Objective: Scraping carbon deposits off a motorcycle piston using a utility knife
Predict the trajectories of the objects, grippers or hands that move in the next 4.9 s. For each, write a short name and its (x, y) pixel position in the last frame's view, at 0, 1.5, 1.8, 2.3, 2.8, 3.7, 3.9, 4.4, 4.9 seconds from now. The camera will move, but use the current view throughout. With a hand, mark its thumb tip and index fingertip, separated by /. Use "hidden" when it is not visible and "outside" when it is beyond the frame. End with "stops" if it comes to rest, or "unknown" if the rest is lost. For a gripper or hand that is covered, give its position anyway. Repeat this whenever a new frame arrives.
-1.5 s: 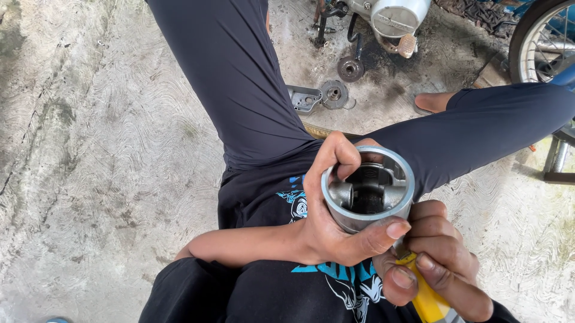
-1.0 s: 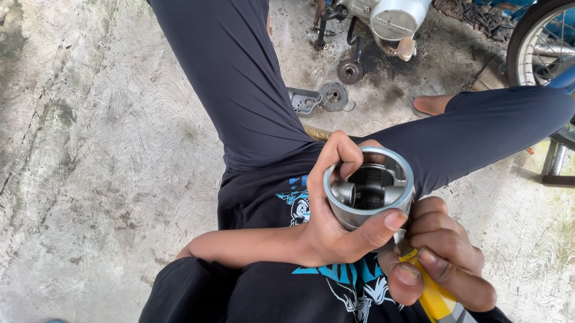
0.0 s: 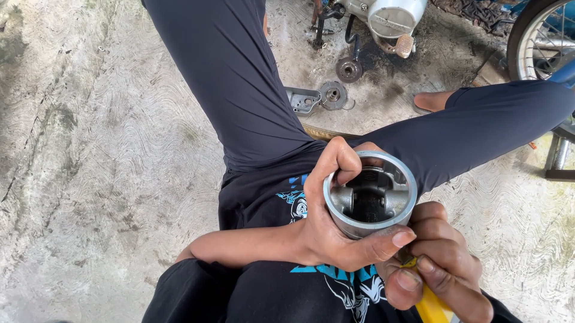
silver metal piston: (370, 194) (374, 201) (374, 200) (368, 186) (370, 195) (377, 215) (375, 214) (372, 205) (366, 217)
yellow and grey utility knife: (429, 302) (449, 296) (444, 295) (442, 293) (442, 299) (471, 292) (466, 289) (465, 281) (461, 294)
left hand: (404, 235)/(355, 184) (392, 209)/(362, 179) (392, 209)/(362, 177) (395, 212)/(356, 173) (407, 271)/(351, 180) (418, 249)/(395, 170) (416, 250)/(393, 170) (410, 249)/(385, 158) (407, 259)/(380, 173)
right hand: (415, 280)/(429, 280) (423, 284)/(483, 284) (411, 282)/(467, 279) (410, 279)/(458, 270) (419, 295)/(453, 277) (433, 283)/(475, 266) (431, 281)/(471, 267) (425, 274)/(466, 262) (419, 286)/(456, 274)

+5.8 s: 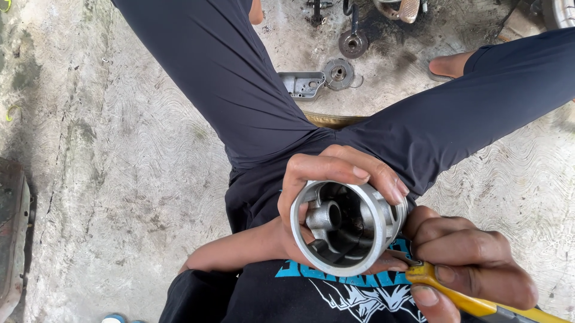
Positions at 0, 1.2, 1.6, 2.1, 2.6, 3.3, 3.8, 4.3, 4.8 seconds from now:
silver metal piston: (345, 225) (345, 234) (343, 224) (343, 226) (344, 227) (347, 209) (346, 235) (346, 216) (349, 221)
yellow and grey utility knife: (465, 301) (464, 306) (466, 302) (467, 303) (462, 306) (475, 293) (466, 303) (467, 302) (458, 304)
left hand: (399, 264)/(354, 176) (397, 267)/(361, 183) (397, 268)/(361, 178) (393, 266)/(358, 178) (399, 264)/(365, 184) (395, 256)/(370, 162) (347, 241)/(370, 189) (398, 262)/(370, 165) (399, 253)/(376, 175)
right hand: (422, 288)/(461, 282) (426, 298)/(460, 289) (421, 290)/(458, 284) (421, 288)/(461, 287) (426, 296)/(451, 285) (427, 281)/(467, 269) (430, 295)/(462, 287) (426, 291)/(464, 282) (419, 288)/(450, 287)

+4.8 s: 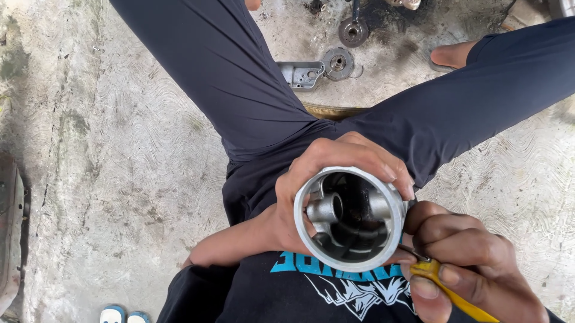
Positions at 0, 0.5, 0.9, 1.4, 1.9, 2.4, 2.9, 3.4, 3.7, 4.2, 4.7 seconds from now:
silver metal piston: (349, 219) (377, 214) (366, 199) (366, 200) (375, 202) (372, 199) (370, 190) (368, 189) (363, 187) (349, 186) (344, 210)
yellow and grey utility knife: (461, 302) (516, 274) (526, 285) (524, 263) (502, 254) (531, 272) (506, 287) (484, 286) (479, 281) (484, 267) (483, 268)
left hand: (402, 251)/(379, 171) (416, 263)/(406, 166) (396, 280)/(402, 154) (372, 290)/(401, 151) (385, 289)/(416, 155) (382, 284)/(408, 151) (386, 276)/(403, 138) (386, 274)/(392, 129) (396, 254)/(382, 134) (398, 245)/(357, 134) (399, 253)/(350, 164)
right hand: (421, 285)/(453, 285) (451, 259)/(507, 250) (491, 279)/(515, 262) (440, 249)/(515, 229) (423, 251)/(492, 210) (505, 273)/(538, 246) (473, 259)/(462, 276) (439, 269)/(491, 265) (430, 263)/(488, 259) (438, 254)/(478, 242) (436, 257)/(471, 247)

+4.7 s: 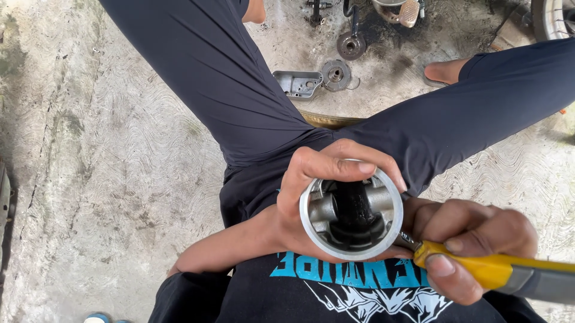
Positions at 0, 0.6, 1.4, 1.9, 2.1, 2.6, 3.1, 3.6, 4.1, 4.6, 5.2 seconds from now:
silver metal piston: (351, 212) (351, 213) (347, 205) (341, 208) (336, 228) (345, 205) (351, 195) (346, 194) (346, 187) (345, 199) (343, 194)
yellow and grey utility knife: (481, 270) (477, 285) (470, 290) (474, 277) (477, 281) (461, 305) (469, 289) (480, 271) (471, 277) (466, 290) (467, 289)
left hand: (403, 255)/(361, 167) (408, 257)/(361, 168) (397, 261)/(359, 167) (395, 269)/(347, 175) (391, 275)/(341, 193) (400, 270)/(353, 148) (392, 266)/(363, 142) (398, 256)/(355, 139) (395, 253)/(349, 135) (402, 256)/(349, 147) (396, 259)/(344, 143)
right hand: (436, 260)/(470, 250) (441, 270)/(478, 266) (429, 271)/(467, 269) (434, 267)/(463, 255) (437, 272)/(460, 259) (425, 283)/(461, 278) (432, 266)/(467, 262) (442, 252)/(464, 244) (433, 255)/(464, 251) (433, 270)/(466, 266) (431, 266)/(463, 266)

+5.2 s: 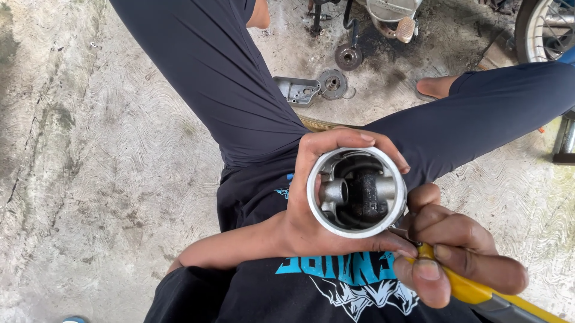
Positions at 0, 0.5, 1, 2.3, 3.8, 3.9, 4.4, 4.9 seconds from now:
silver metal piston: (357, 193) (352, 183) (357, 199) (347, 184) (351, 186) (351, 186) (348, 189) (368, 201)
yellow and grey utility knife: (466, 287) (469, 274) (465, 296) (466, 274) (459, 284) (460, 284) (463, 286) (549, 264)
left hand: (404, 257)/(362, 143) (400, 250)/(355, 136) (404, 257)/(361, 149) (395, 250)/(353, 137) (399, 255)/(355, 140) (399, 256)/(354, 142) (399, 256)/(351, 144) (385, 300)/(389, 137)
right hand: (432, 266)/(462, 266) (434, 252)/(461, 248) (435, 270)/(467, 275) (430, 248)/(456, 246) (429, 251)/(455, 257) (430, 251)/(456, 256) (435, 251)/(462, 258) (571, 303)/(574, 246)

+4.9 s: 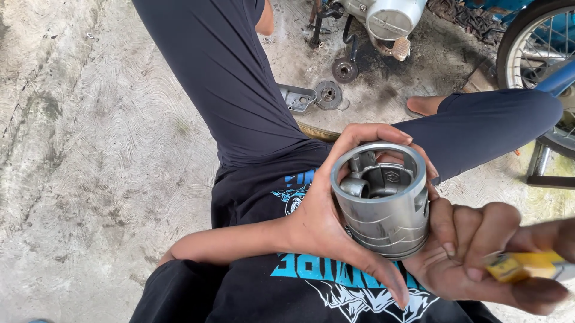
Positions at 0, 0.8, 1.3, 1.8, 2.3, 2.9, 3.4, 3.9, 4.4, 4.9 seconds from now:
yellow and grey utility knife: (537, 266) (491, 237) (501, 245) (507, 244) (508, 243) (510, 237) (512, 242) (504, 272) (484, 284) (487, 298)
left hand: (394, 294)/(404, 140) (404, 267)/(404, 148) (403, 267)/(410, 149) (399, 259)/(412, 149) (395, 250)/(413, 154) (400, 247)/(410, 151) (406, 258)/(408, 147) (408, 251)/(404, 145) (407, 244)/(398, 139) (406, 263)/(402, 147)
right hand: (556, 301)/(560, 249) (433, 212)/(486, 196) (460, 203)/(507, 204) (475, 214)/(505, 210) (478, 211)/(503, 207) (483, 211)/(499, 202) (486, 213)/(500, 207) (474, 246)/(510, 241) (444, 253)/(479, 254) (443, 266)/(482, 269)

